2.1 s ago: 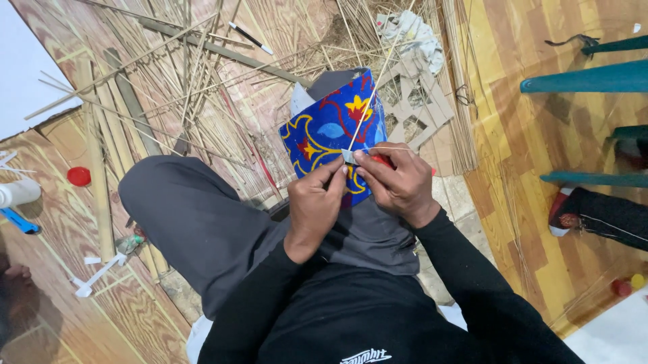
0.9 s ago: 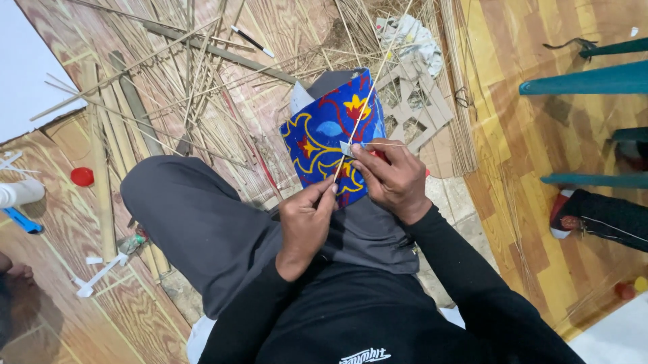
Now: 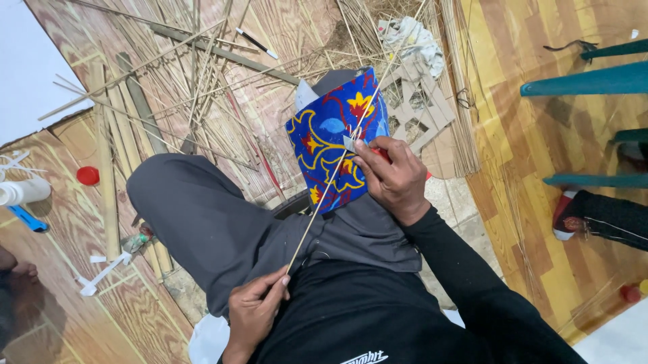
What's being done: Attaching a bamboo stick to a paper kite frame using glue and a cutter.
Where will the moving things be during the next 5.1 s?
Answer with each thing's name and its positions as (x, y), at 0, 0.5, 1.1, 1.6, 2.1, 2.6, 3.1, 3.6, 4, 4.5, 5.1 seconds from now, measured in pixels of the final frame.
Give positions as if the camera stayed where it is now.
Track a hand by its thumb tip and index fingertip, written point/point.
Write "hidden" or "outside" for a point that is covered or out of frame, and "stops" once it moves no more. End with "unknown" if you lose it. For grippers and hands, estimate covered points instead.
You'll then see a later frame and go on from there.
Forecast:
thin bamboo stick: (351, 144) (338, 166) (367, 95) (383, 83) (339, 86) (320, 133) (308, 108) (303, 117) (292, 122) (348, 85) (346, 55)
red-handled cutter knife: (383, 155) (397, 136) (395, 137) (402, 113) (354, 134) (346, 135) (339, 117) (333, 112) (323, 121) (383, 72) (351, 125)
left hand: (284, 281)/(287, 269) (261, 306)/(266, 295) (306, 223)/(310, 213) (295, 229)/(291, 220) (308, 175)/(310, 166) (306, 180)/(309, 172) (289, 181)/(291, 175) (287, 196)/(296, 190) (286, 172)/(294, 166) (306, 193)/(309, 187) (304, 163)/(308, 157)
right hand: (359, 155)/(357, 140) (374, 131)/(376, 117) (386, 125)/(379, 113) (380, 94)/(370, 88) (322, 129)/(322, 118) (322, 118)/(318, 121) (313, 91)/(307, 92) (301, 102)/(301, 96) (291, 111)/(292, 104) (374, 31)/(368, 31) (327, 107)/(325, 97)

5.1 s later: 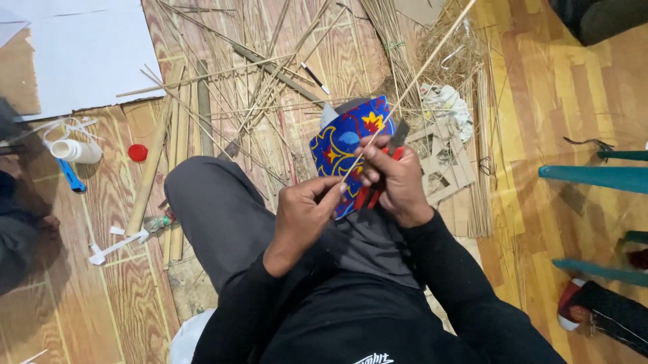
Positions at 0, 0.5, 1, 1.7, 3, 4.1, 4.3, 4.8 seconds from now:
thin bamboo stick: (393, 111) (392, 86) (392, 90) (379, 96) (370, 121) (374, 157) (364, 174) (326, 231)
red-handled cutter knife: (384, 166) (370, 167) (376, 161) (381, 169) (363, 193) (384, 179) (389, 174) (392, 183)
left hand: (340, 187)/(345, 183) (337, 186)/(340, 179) (340, 184)/(344, 177) (352, 192)/(358, 189) (328, 186)/(331, 184) (356, 185)/(358, 184) (355, 189)/(356, 188) (352, 180)/(353, 181)
right hand: (368, 147)/(367, 140) (352, 154)/(350, 149) (365, 141)/(360, 139) (364, 151)/(360, 149) (342, 182)/(338, 177) (372, 165)/(367, 165) (378, 156)/(378, 157) (368, 177)/(368, 169)

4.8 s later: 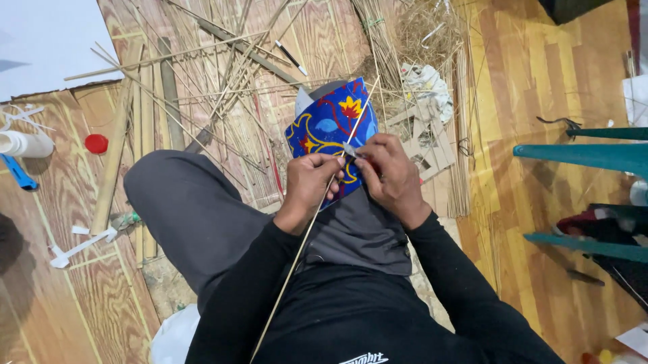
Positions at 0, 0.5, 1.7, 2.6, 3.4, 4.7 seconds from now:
red-handled cutter knife: (383, 165) (380, 170) (381, 166) (399, 144) (384, 161) (379, 167)
right hand: (358, 159)/(358, 151) (350, 163)/(347, 157) (354, 160)/(353, 158) (378, 130)/(377, 125) (356, 155)/(354, 150) (352, 164)/(349, 163)

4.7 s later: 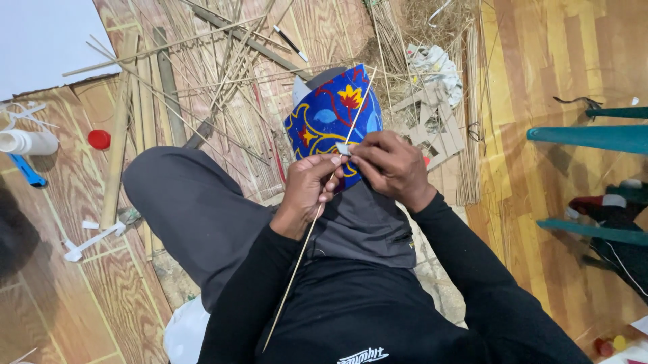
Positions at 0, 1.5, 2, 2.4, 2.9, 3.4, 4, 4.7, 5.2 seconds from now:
red-handled cutter knife: (383, 156) (397, 141) (382, 161) (391, 150) (382, 162) (388, 149) (385, 151) (393, 138) (385, 157)
right hand: (355, 153)/(352, 152) (368, 134)/(365, 130) (354, 161)/(352, 160) (364, 144)/(362, 139) (352, 159)/(349, 156) (360, 143)/(359, 140) (357, 147)/(356, 142) (365, 129)/(364, 124) (357, 154)/(357, 152)

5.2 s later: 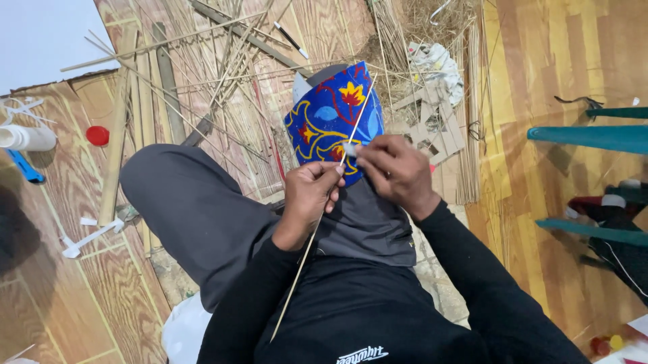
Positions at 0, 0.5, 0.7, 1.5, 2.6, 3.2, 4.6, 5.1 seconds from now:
thin bamboo stick: (324, 207) (323, 209) (323, 210) (323, 212) (316, 217) (322, 214) (338, 147) (341, 103)
red-handled cutter knife: (388, 159) (390, 156) (383, 169) (389, 159) (398, 150) (395, 157) (377, 144) (398, 74)
left hand: (338, 168)/(342, 165) (339, 169)/(342, 166) (338, 169)/(341, 165) (340, 173)/(344, 167) (338, 168)/(341, 166) (334, 176)/(344, 174) (330, 160)/(332, 153) (314, 152)/(316, 146)
right hand: (359, 155)/(359, 153) (361, 151)/(360, 146) (352, 166)/(351, 164) (360, 152)/(359, 150) (369, 144)/(367, 139) (400, 138)/(384, 133) (353, 119)/(354, 119) (378, 39)/(377, 37)

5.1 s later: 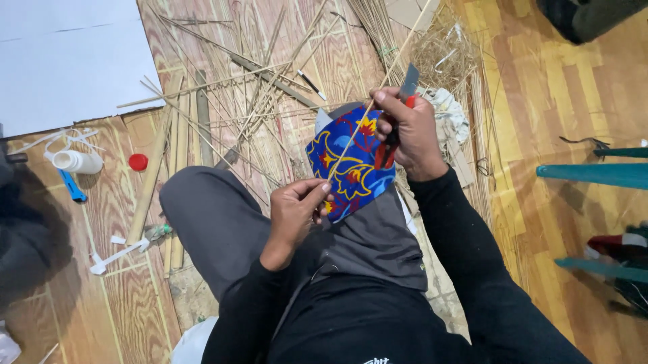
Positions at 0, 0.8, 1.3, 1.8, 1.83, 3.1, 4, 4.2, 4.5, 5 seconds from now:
thin bamboo stick: (349, 144) (321, 149) (334, 131) (315, 157) (314, 157) (378, 106) (311, 170) (310, 169) (303, 178) (295, 178)
red-handled cutter knife: (397, 119) (347, 158) (373, 108) (335, 167) (335, 167) (420, 109) (451, 163) (444, 168) (439, 171) (432, 172)
left hand: (325, 186)/(327, 181) (320, 160)/(321, 157) (312, 190)/(314, 185) (308, 170)/(310, 166) (307, 170)/(310, 166) (256, 218)/(258, 210) (164, 208)/(175, 204) (168, 205)/(172, 202) (158, 220)/(160, 218) (140, 213)/(143, 213)
right hand: (378, 93)/(378, 92) (319, 143)/(320, 137) (353, 80)/(354, 78) (309, 153)/(312, 149) (309, 153)/(312, 149) (414, 81)/(408, 76) (458, 138)/(451, 136) (445, 144)/(440, 144) (440, 148)/(437, 145) (437, 145)/(434, 143)

